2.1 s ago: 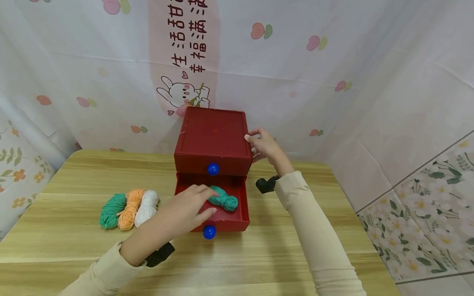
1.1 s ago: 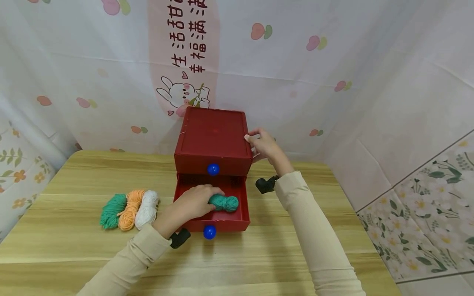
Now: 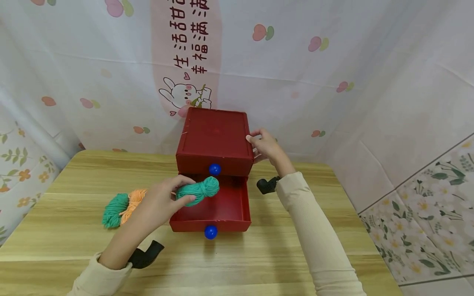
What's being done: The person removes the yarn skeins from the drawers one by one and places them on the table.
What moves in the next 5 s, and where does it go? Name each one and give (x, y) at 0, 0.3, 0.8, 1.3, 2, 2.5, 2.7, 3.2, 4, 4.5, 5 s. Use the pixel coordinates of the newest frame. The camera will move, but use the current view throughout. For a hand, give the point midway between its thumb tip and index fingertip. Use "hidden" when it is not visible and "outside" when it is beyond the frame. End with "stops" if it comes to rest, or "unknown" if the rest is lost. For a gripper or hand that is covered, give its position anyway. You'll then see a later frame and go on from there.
teal yarn skein: (199, 191) (169, 185) (120, 186) (93, 198) (98, 209) stops
left hand: (196, 193) (166, 187) (116, 189) (86, 202) (91, 213) (93, 210) (91, 209) (99, 199) (193, 231) (211, 236) (214, 236)

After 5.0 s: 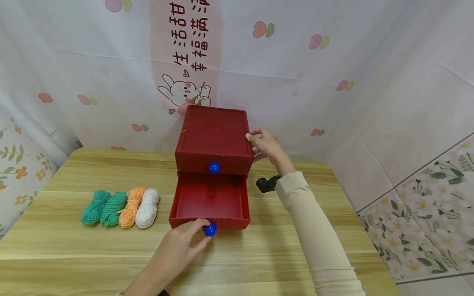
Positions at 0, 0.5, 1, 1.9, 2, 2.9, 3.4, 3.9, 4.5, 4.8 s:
red drawer with blue knob: (211, 202) (211, 198) (212, 196) (210, 194) (211, 193) (212, 186) (212, 181) stops
left hand: (213, 235) (213, 225) (213, 223) (212, 217) (211, 215) (214, 192) (214, 187) (209, 190) (214, 200) (214, 199)

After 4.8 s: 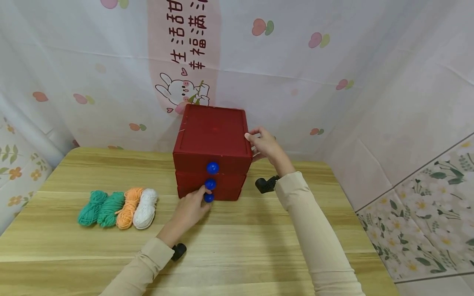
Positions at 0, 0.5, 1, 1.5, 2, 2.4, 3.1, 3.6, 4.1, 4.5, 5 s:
red drawer with blue knob: (210, 194) (209, 196) (209, 200) (208, 205) (208, 207) (207, 211) (207, 218) stops
coral yarn skein: hidden hidden (199, 199) (199, 199) (199, 199) (199, 199) (199, 199) (199, 199) (199, 199) (201, 219) (203, 219)
left hand: (213, 199) (213, 200) (212, 211) (211, 221) (211, 225) (210, 236) (210, 252) (206, 241) (200, 221) (200, 217) (206, 220)

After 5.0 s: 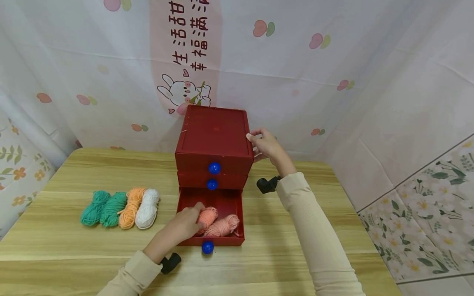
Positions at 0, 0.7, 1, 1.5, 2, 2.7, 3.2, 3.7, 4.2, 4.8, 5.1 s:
coral yarn skein: (205, 219) (202, 215) (189, 211) (144, 197) (101, 188) (73, 200) (81, 203) (80, 204) stops
left hand: (207, 220) (206, 215) (192, 210) (146, 197) (103, 184) (71, 196) (80, 197) (80, 194) (128, 185) (205, 212) (223, 222)

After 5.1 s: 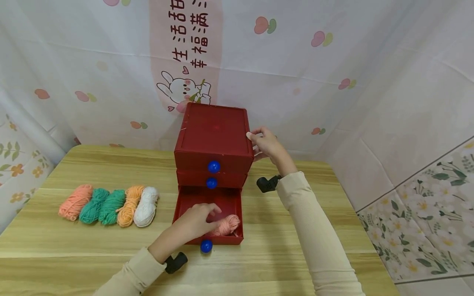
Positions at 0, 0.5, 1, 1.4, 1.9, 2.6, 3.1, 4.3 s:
light pink yarn skein: (224, 225) (225, 225) (225, 226) (225, 224) (219, 216) (163, 204) (99, 196) (58, 198)
left hand: (222, 221) (226, 226) (227, 229) (227, 228) (221, 216) (166, 203) (100, 193) (56, 194)

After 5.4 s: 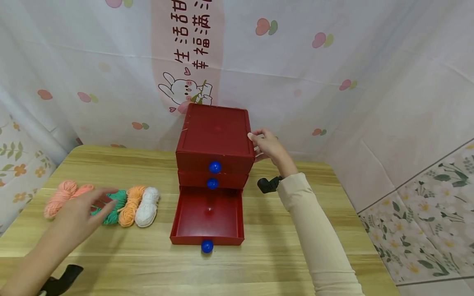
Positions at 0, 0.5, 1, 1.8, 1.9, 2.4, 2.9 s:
left hand: (120, 198) (193, 245) (210, 251) (211, 248) (211, 247) (210, 239) unknown

